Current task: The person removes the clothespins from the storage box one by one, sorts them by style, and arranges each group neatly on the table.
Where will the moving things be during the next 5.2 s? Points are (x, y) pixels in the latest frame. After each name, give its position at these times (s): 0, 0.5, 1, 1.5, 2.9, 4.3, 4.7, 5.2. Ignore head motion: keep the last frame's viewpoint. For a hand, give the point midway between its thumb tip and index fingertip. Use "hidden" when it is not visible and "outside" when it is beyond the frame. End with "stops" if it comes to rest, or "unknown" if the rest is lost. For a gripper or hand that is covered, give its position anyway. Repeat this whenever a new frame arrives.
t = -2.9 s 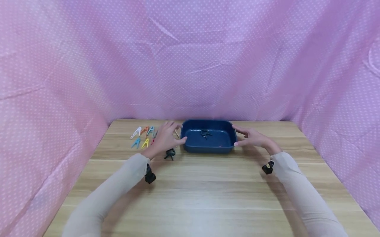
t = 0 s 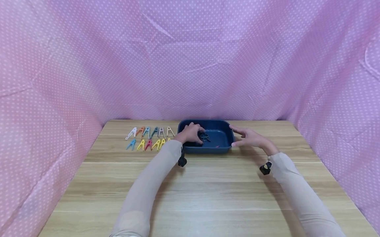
dark green clip: (204, 136) (204, 137) (203, 137) (201, 135) (184, 133) (157, 145) (156, 149) (155, 153)
left hand: (204, 138) (203, 138) (203, 139) (200, 136) (180, 134) (153, 147) (151, 150) (151, 154)

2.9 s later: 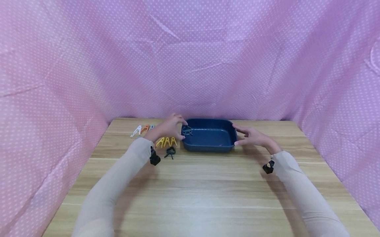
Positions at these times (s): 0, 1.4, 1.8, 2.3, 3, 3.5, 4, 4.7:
dark green clip: (188, 131) (161, 143) (160, 147) (159, 150) stops
left hand: (184, 132) (158, 144) (155, 148) (155, 151) (155, 154) stops

